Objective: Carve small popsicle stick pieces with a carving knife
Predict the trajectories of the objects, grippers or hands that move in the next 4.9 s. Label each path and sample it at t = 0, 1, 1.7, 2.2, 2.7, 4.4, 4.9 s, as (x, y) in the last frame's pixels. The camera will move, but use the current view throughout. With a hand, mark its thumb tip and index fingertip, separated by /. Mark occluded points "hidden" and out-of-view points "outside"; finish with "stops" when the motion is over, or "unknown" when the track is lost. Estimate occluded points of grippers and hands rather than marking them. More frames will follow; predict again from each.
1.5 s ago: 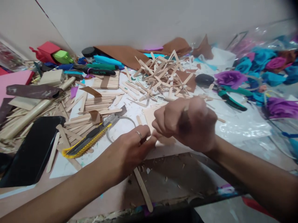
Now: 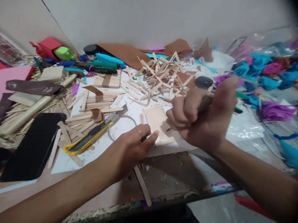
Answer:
wooden-handled carving knife: (198, 108) (200, 106) (181, 109) (165, 107) (158, 108) (163, 109) (173, 112)
left hand: (152, 143)/(157, 140) (153, 143)/(157, 143) (158, 136)/(149, 146) (156, 137)/(148, 147) (153, 144)/(155, 144) (157, 136)/(154, 144) (154, 139)/(159, 142)
right hand: (235, 49)/(205, 123) (217, 55)/(206, 119) (199, 60)/(182, 107) (165, 65)/(167, 100) (151, 71)/(162, 103) (165, 68)/(167, 108) (202, 55)/(178, 102)

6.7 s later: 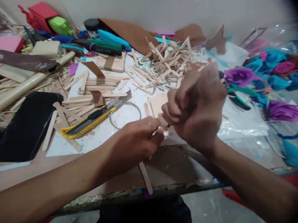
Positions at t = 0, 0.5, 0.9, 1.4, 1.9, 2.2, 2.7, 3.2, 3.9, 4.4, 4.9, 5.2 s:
wooden-handled carving knife: (192, 102) (190, 113) (212, 98) (202, 101) (222, 84) (191, 91) (181, 100) (177, 109) (172, 108) (171, 108) (169, 114) (168, 113)
notched popsicle stick: (166, 128) (166, 126) (167, 124) (167, 125) (164, 118) (157, 106) (157, 103) (157, 97) (149, 100) (149, 106) (146, 110) (146, 110)
left hand: (158, 136)/(154, 143) (155, 135)/(157, 144) (153, 133)/(154, 143) (155, 135)/(154, 144) (156, 121)/(158, 123) (155, 109)/(150, 108) (154, 107)/(149, 112) (155, 104)/(148, 114) (155, 111)/(150, 125) (148, 103)/(144, 103) (149, 108)/(143, 111) (151, 106)/(144, 110)

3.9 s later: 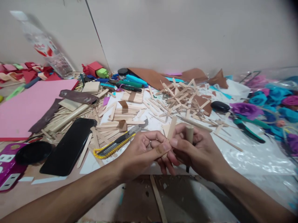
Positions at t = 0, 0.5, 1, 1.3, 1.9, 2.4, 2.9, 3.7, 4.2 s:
wooden-handled carving knife: (189, 144) (186, 140) (185, 146) (184, 145) (186, 144) (185, 143) (184, 144) stops
notched popsicle stick: (170, 134) (168, 137) (165, 140) (165, 140) (166, 139) (165, 138) (165, 139) (164, 136) (164, 136)
left hand: (175, 144)/(170, 154) (169, 136)/(164, 134) (169, 139)/(163, 140) (170, 139)/(163, 139) (168, 139)/(164, 136) (167, 139)/(163, 136) (172, 141)/(163, 138) (163, 141)/(165, 140) (162, 143)/(166, 142)
right hand: (168, 141)/(174, 144) (169, 140)/(171, 144) (164, 139)/(168, 146) (164, 139)/(170, 147) (164, 136)/(168, 141) (162, 137)/(168, 139) (165, 137)/(168, 144) (165, 136)/(166, 142) (165, 137)/(166, 142)

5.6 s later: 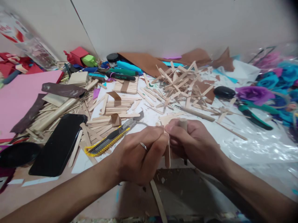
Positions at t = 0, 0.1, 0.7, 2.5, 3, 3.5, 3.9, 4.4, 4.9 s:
wooden-handled carving knife: (183, 135) (184, 135) (191, 132) (206, 131) (213, 138) (204, 150) (206, 146) (203, 137) (195, 150)
notched popsicle stick: (167, 146) (168, 146) (167, 137) (160, 121) (159, 119) (159, 117) stops
left hand: (164, 149)/(174, 143) (164, 149)/(175, 143) (158, 129)/(159, 135) (156, 129)/(155, 133) (154, 128)/(153, 132) (154, 126)/(153, 132) (156, 126)/(155, 131) (159, 123)/(155, 129) (156, 123)/(153, 130)
right hand: (161, 125)/(176, 142) (162, 125)/(175, 141) (169, 119)/(178, 138) (202, 123)/(192, 135) (208, 118)/(200, 143) (180, 149)/(180, 146) (186, 139)/(182, 144) (195, 125)/(186, 142) (176, 145)/(177, 150)

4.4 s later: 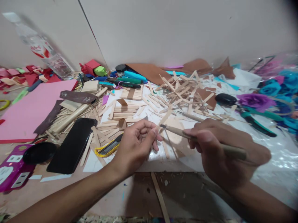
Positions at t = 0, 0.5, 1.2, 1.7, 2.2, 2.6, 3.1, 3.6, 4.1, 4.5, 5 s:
wooden-handled carving knife: (201, 140) (194, 151) (190, 144) (194, 147) (192, 149) (190, 149) (187, 146) (188, 146) (192, 138) (202, 135) (234, 131)
notched popsicle stick: (163, 121) (162, 121) (166, 126) (168, 128) (169, 129) (170, 131) (168, 128) (160, 126) (168, 130) (171, 132) (178, 141)
left hand: (162, 127)/(159, 133) (160, 127)/(157, 134) (160, 133)/(158, 139) (161, 138)/(162, 141) (160, 137)/(163, 141) (161, 138)/(164, 140) (160, 136)/(163, 138) (159, 131)/(158, 136) (162, 132)/(160, 139) (162, 136)/(163, 139) (168, 150)/(172, 151)
right hand: (194, 129)/(187, 144) (178, 147)/(178, 151) (169, 133)/(166, 131) (171, 132)/(168, 134) (171, 132)/(169, 136) (171, 133)/(170, 136) (170, 133)/(170, 136) (174, 136)/(173, 141) (173, 131)/(170, 125) (182, 129)/(179, 132) (242, 84)/(237, 139)

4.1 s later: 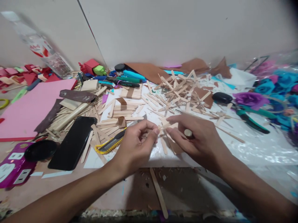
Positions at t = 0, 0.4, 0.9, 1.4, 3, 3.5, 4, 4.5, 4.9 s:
wooden-handled carving knife: (189, 134) (198, 131) (225, 126) (215, 132) (215, 133) (210, 128) (230, 137) (208, 131) (199, 134)
notched popsicle stick: (165, 127) (168, 129) (176, 138) (176, 140) (178, 143) (177, 139) (178, 138) (176, 139) (175, 139)
left hand: (160, 129)/(159, 136) (160, 134)/(161, 136) (166, 147)/(170, 147) (169, 148)/(171, 151) (173, 147)/(172, 156) (163, 147)/(170, 151) (168, 143)/(171, 146) (166, 146)/(171, 147) (166, 145)/(170, 150)
right hand: (171, 128)/(168, 122) (179, 126)/(176, 129) (232, 82)/(229, 133) (255, 81)/(228, 141) (219, 105)/(232, 146) (227, 93)/(218, 136) (245, 94)/(229, 149) (228, 105)/(211, 141) (205, 108)/(201, 144)

